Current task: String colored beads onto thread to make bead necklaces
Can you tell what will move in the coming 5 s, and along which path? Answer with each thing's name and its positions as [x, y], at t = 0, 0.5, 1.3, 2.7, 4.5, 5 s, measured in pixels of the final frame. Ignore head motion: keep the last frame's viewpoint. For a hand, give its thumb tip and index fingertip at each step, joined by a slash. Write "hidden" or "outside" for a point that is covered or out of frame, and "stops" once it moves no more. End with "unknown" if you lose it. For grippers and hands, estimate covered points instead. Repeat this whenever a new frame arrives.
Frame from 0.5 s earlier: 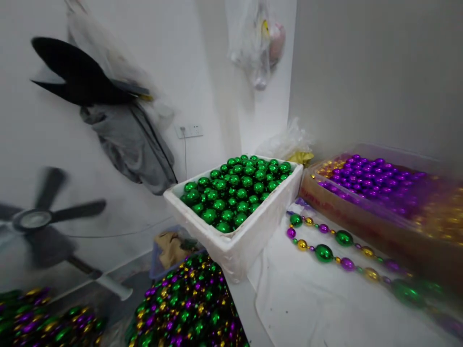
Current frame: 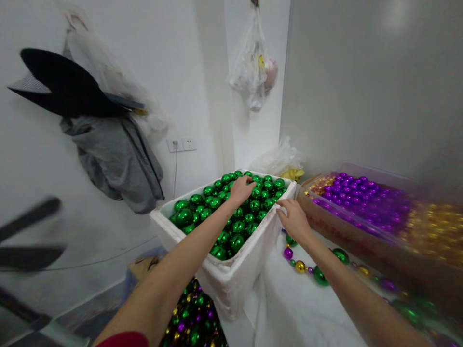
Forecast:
large green bead: hidden hidden [239, 181] outside hidden hidden
large green bead: hidden hidden [244, 202] outside outside outside
left hand: [255, 184]/[254, 182] [250, 187]/[246, 178] [247, 184]/[242, 177] outside unknown
right hand: [278, 209]/[275, 204] [258, 207]/[262, 201] [247, 213]/[246, 196] outside unknown

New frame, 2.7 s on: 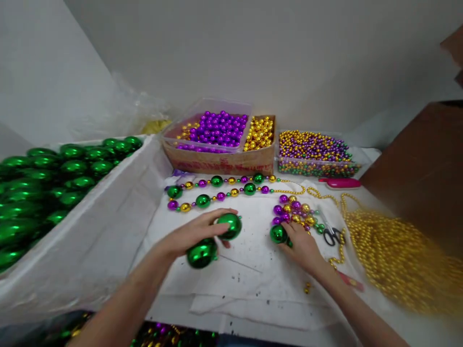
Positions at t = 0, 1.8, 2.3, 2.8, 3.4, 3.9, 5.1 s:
long beading needle: [240, 263] [333, 271] hidden hidden [356, 241] [349, 244] [345, 239]
small green bead: hidden hidden hidden hidden [316, 222] [308, 224] [337, 265]
large green bead: [202, 253] [263, 237] stops
large green bead: [229, 227] [306, 254] stops
right hand: [281, 242]/[279, 225] [330, 284]/[323, 274] [390, 273]/[388, 274] outside [375, 285]/[358, 277] [365, 290]/[352, 284] [344, 272]/[336, 276]

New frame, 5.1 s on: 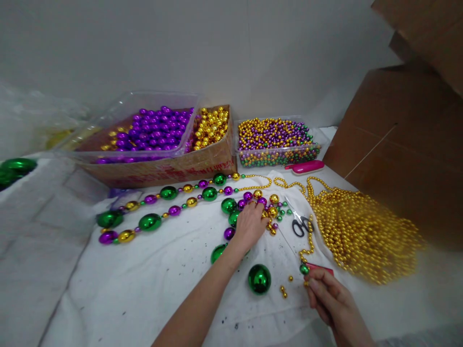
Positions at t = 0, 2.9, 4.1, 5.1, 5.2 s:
long beading needle: [295, 254] hidden [285, 251] [291, 266] [294, 272]
small green bead: [305, 269] hidden [318, 273] [385, 327] [376, 331]
left hand: [268, 218]/[266, 211] [256, 238]/[261, 231] [251, 226]/[262, 227] [248, 229]/[265, 231] [249, 229]/[265, 231]

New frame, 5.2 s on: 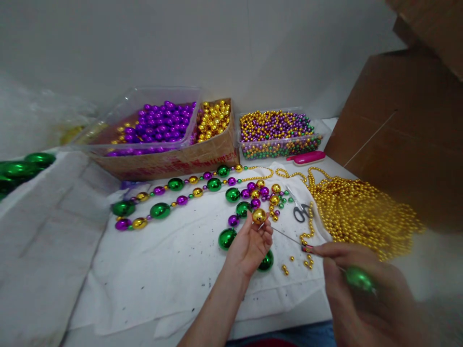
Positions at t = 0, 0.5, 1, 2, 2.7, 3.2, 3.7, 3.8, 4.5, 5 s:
long beading needle: [290, 238] [290, 238] [286, 239] [280, 237] [277, 233] [262, 199] [267, 194] [269, 196] [307, 181] [289, 224]
small green bead: [358, 279] [325, 262] [332, 267] [292, 250] [288, 241] [295, 227] [294, 226] [293, 230] stops
medium gold bead: [259, 217] [261, 218] [262, 219] [263, 221] [266, 221] [291, 217] [286, 224] [285, 234] stops
left hand: [251, 213]/[267, 214] [254, 214]/[268, 217] [253, 214]/[265, 218] [256, 217]/[268, 220] [259, 215]/[271, 219] [261, 191]/[274, 186] [248, 183]/[264, 179] [254, 183]/[270, 179] [279, 218]/[282, 213] [261, 201]/[265, 203]
right hand: [328, 264]/[331, 265] [312, 258]/[313, 257] [305, 262]/[304, 264] [288, 250]/[285, 249] [284, 240]/[281, 240] [294, 220]/[291, 205] [285, 211]/[284, 214] [289, 204]/[289, 209] [323, 210]/[318, 207] [312, 245]/[304, 240]

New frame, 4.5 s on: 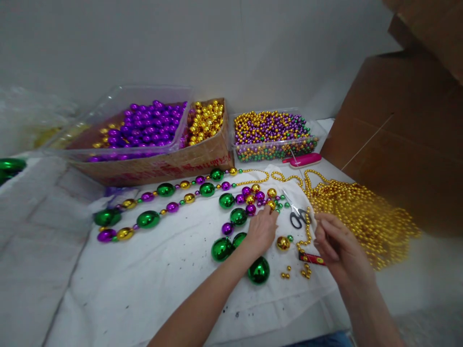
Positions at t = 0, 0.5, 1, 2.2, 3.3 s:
long beading needle: [305, 189] [286, 235] [280, 242] [293, 229] [278, 251]
small purple bead: hidden [258, 211] [251, 214] [304, 253] [295, 270]
large green bead: [221, 249] [221, 249] [221, 249] hidden [235, 235]
left hand: [276, 225]/[278, 221] [257, 210]/[261, 211] [251, 215]/[255, 210] [245, 210]/[247, 209] [220, 227]/[239, 229]
right hand: [323, 221]/[316, 218] [311, 258]/[302, 251] [308, 278]/[299, 268] [306, 260]/[305, 261] [301, 283]/[299, 280]

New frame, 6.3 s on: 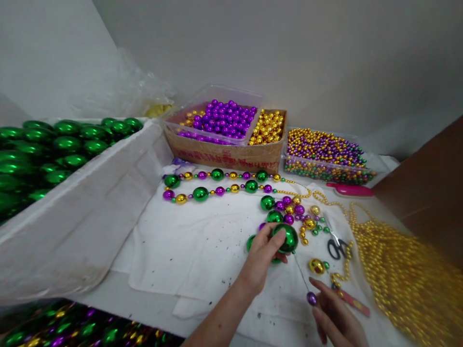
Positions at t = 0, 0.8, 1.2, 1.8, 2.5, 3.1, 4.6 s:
long beading needle: [302, 275] [315, 249] [303, 256] [337, 241] [329, 267] [328, 264] [272, 206]
small purple bead: [312, 299] [339, 285] [327, 278] hidden hidden hidden hidden
large green bead: [285, 239] [276, 228] [275, 221] [273, 228] [271, 232] [269, 231] [298, 242]
left hand: [284, 231]/[286, 232] [265, 214]/[283, 218] [263, 210]/[282, 211] [263, 217]/[287, 227] [262, 221]/[286, 232] [261, 222]/[285, 232] [286, 207]/[301, 204]
right hand: [314, 305]/[307, 283] [337, 292]/[329, 279] [312, 270]/[313, 274] [383, 277]/[377, 260] [368, 310]/[342, 295] [361, 302]/[338, 276] [319, 245]/[315, 231]

